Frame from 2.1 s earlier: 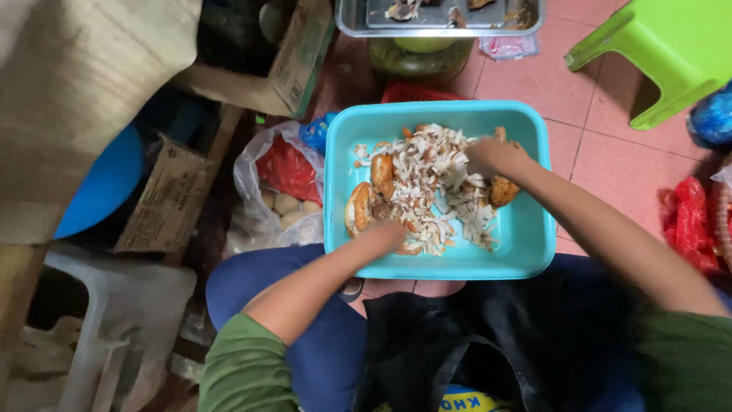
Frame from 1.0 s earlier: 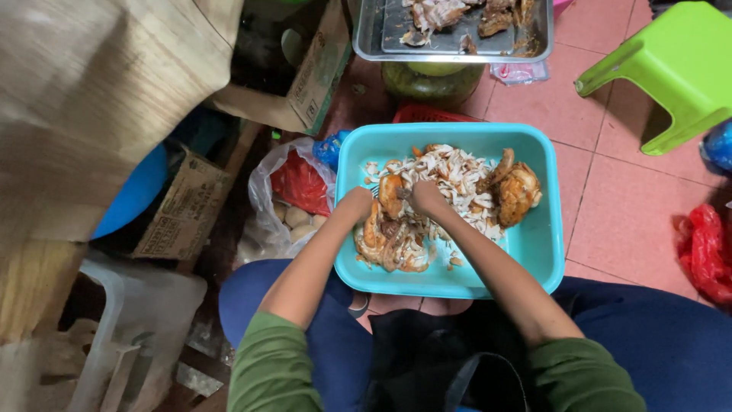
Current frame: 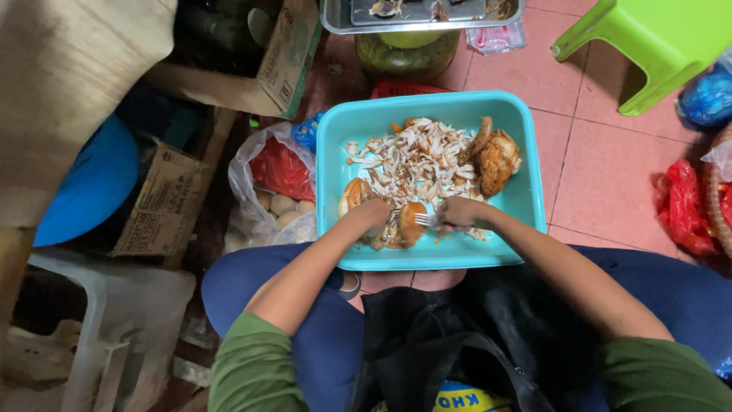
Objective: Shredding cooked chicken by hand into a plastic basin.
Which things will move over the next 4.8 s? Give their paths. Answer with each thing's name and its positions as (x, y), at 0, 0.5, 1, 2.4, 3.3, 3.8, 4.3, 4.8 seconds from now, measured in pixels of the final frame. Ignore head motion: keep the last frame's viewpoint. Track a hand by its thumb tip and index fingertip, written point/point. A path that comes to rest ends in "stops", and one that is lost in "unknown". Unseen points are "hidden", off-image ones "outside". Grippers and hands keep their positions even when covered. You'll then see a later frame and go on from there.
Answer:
metal fork: (393, 214) (407, 212) (412, 216) (382, 219) (386, 215) (389, 212) (401, 220) (413, 229)
long metal fork: (428, 220) (438, 222) (448, 224) (498, 200) (496, 192) (485, 191) (520, 185) (529, 188)
small browned chicken drumstick: (412, 223) (437, 218) (430, 220) (435, 223) (440, 218) (444, 217) (440, 225) (439, 231)
left hand: (378, 224)/(377, 223) (392, 225)/(388, 222) (399, 231)/(395, 230) (412, 231)/(409, 230) (412, 222)/(410, 222) (416, 227)/(414, 225) (411, 237)/(409, 242) (401, 234)/(400, 237)
right hand: (439, 221)/(438, 229) (453, 223)/(461, 225) (449, 226)/(455, 235) (447, 219)/(449, 214) (445, 209)/(452, 208) (440, 205)/(446, 208) (481, 191)/(481, 198) (476, 210)/(480, 208)

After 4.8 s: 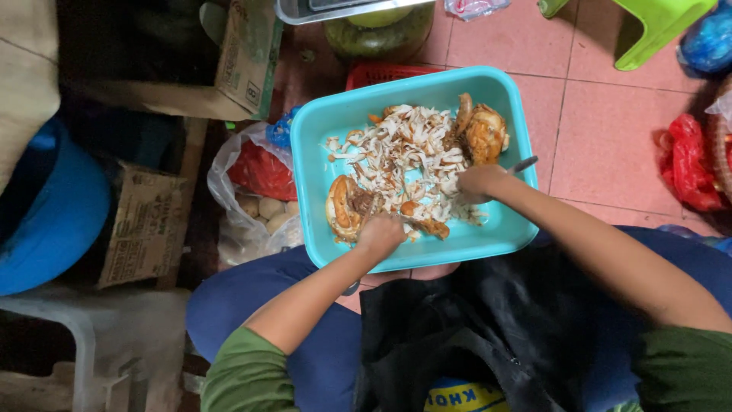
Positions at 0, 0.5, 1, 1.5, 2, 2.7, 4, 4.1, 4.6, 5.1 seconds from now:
metal fork: (405, 220) (409, 221) (406, 217) (375, 204) (374, 205) (410, 203) (416, 212) (418, 214) (439, 192) (397, 181)
long metal fork: (518, 167) (550, 161) (549, 168) (471, 175) (468, 180) (491, 183) (515, 184) (519, 184) (502, 203) (573, 224)
small browned chicken drumstick: (427, 222) (426, 221) (425, 217) (431, 222) (416, 210) (431, 204) (436, 216) (439, 218) (450, 212) (460, 217)
left hand: (393, 226)/(392, 229) (392, 223)/(391, 224) (392, 223)/(390, 222) (395, 226)/(395, 227) (397, 225)/(396, 226) (400, 214)/(399, 211) (402, 221)/(402, 217) (405, 222)/(406, 219) (419, 203)/(419, 195) (440, 217)/(437, 219)
right hand: (466, 195)/(470, 192) (478, 194)/(501, 191) (468, 200)/(496, 182) (425, 204)/(426, 203) (418, 206)/(420, 205) (446, 186)/(449, 191) (467, 194)/(471, 201) (478, 199)/(478, 203) (513, 208)/(517, 209) (516, 228)/(513, 231)

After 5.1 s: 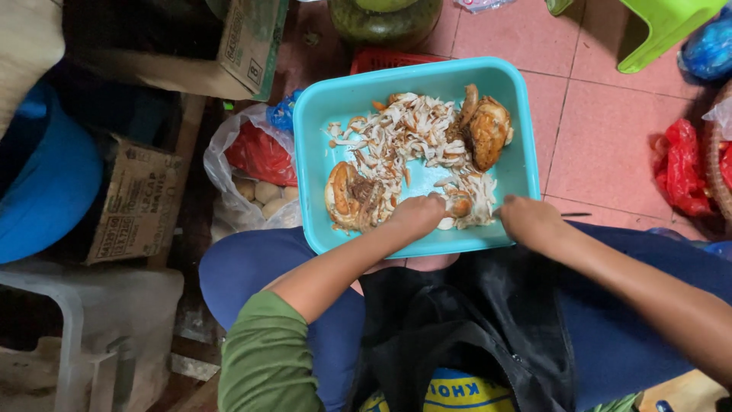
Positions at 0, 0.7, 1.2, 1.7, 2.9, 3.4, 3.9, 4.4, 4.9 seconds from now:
metal fork: (395, 170) (335, 153) hidden hidden (334, 158) (349, 167) (349, 174) (315, 163) hidden
long metal fork: (566, 215) (436, 201) (393, 187) (412, 199) (404, 159) (415, 162) (420, 150) (383, 187) (368, 159)
small browned chicken drumstick: (455, 206) (433, 222) stops
large cooked chicken breast piece: (351, 196) (358, 199) (366, 202) (365, 199) (360, 134) (382, 152) (379, 148) (347, 174) (350, 172)
left hand: (436, 206)/(433, 208) (327, 170)/(325, 176) (336, 190)/(333, 194) (334, 200)/(335, 200) (328, 176)/(327, 179) (353, 187)/(351, 189) (338, 187)/(331, 185) (302, 171)/(301, 177) (339, 181)/(332, 179)
right hand: (510, 218)/(507, 222) (467, 204)/(449, 200) (410, 195)/(407, 194) (434, 205)/(435, 203) (411, 155)/(409, 155) (430, 166)/(429, 162) (439, 161)/(439, 163) (406, 190)/(399, 185) (390, 162)/(384, 162)

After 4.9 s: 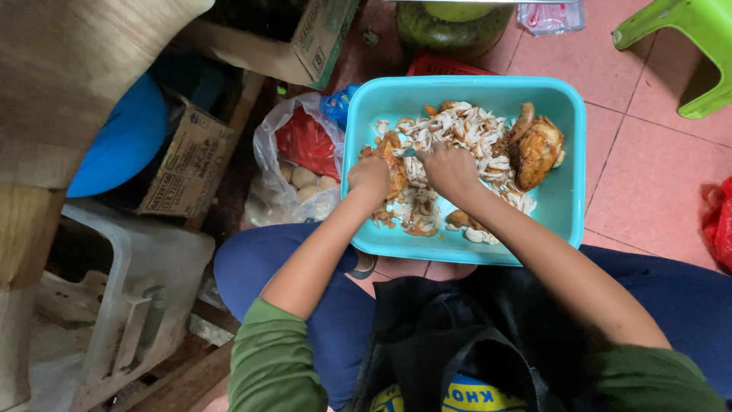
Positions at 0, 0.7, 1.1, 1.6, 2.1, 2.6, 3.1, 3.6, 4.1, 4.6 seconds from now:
long metal fork: (409, 153) (392, 162) (453, 183) (457, 200) (416, 172) (418, 172) (422, 173) (425, 173) (437, 182) (450, 193)
right hand: (431, 160)/(425, 159) (405, 166)/(404, 164) (415, 173)/(409, 164) (419, 178)/(411, 162) (423, 181)/(414, 164) (426, 183)/(417, 164) (428, 184)/(419, 163) (430, 184)/(422, 165) (440, 197)/(440, 197) (408, 179)/(402, 171)

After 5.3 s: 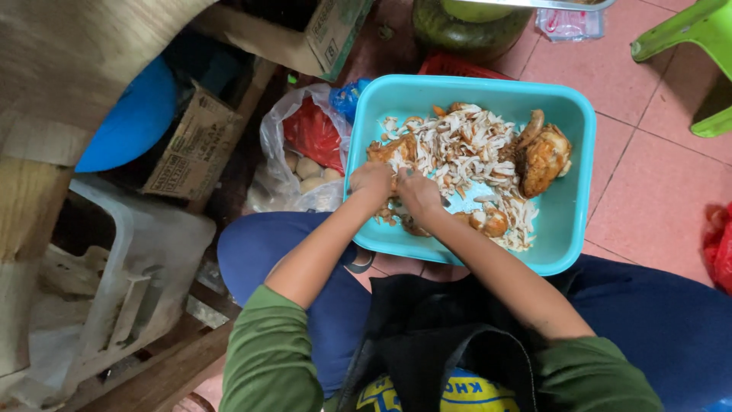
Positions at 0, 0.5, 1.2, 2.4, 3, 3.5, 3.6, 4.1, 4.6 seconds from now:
long metal fork: (443, 200) (422, 186) hidden hidden hidden hidden hidden hidden hidden
large cooked chicken breast piece: (396, 160) (400, 166) (404, 169) (401, 172) (406, 176) (408, 176) (408, 174) (408, 173) (401, 174)
left hand: (379, 183)/(373, 179) (373, 171)/(373, 174) (376, 169)/(376, 172) (381, 165)/(383, 171) (387, 162)/(388, 167) (387, 162)/(388, 166) (387, 162)/(389, 166) (386, 164)/(387, 166) (380, 175)/(381, 179)
right hand: (410, 180)/(408, 174) (424, 197)/(420, 183) (445, 209)/(442, 206) (419, 167)/(421, 165) (438, 198)/(433, 190) (443, 207)/(438, 201) (442, 207)/(439, 202) (445, 216)/(443, 216) (411, 190)/(409, 189)

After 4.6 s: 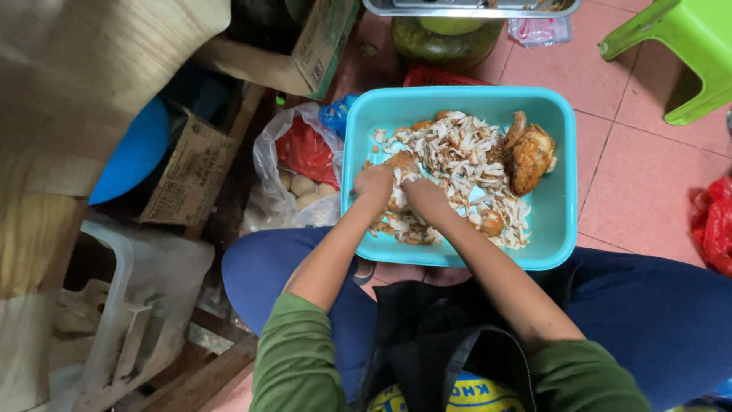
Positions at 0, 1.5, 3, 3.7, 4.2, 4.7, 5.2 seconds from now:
large cooked chicken breast piece: (399, 175) (404, 195) (398, 182) stops
right hand: (410, 190)/(408, 189) (437, 217)/(434, 213) (410, 217)/(403, 217) (407, 191)/(407, 193) (391, 199)/(393, 200) (401, 208)/(401, 210) (407, 194)/(409, 199)

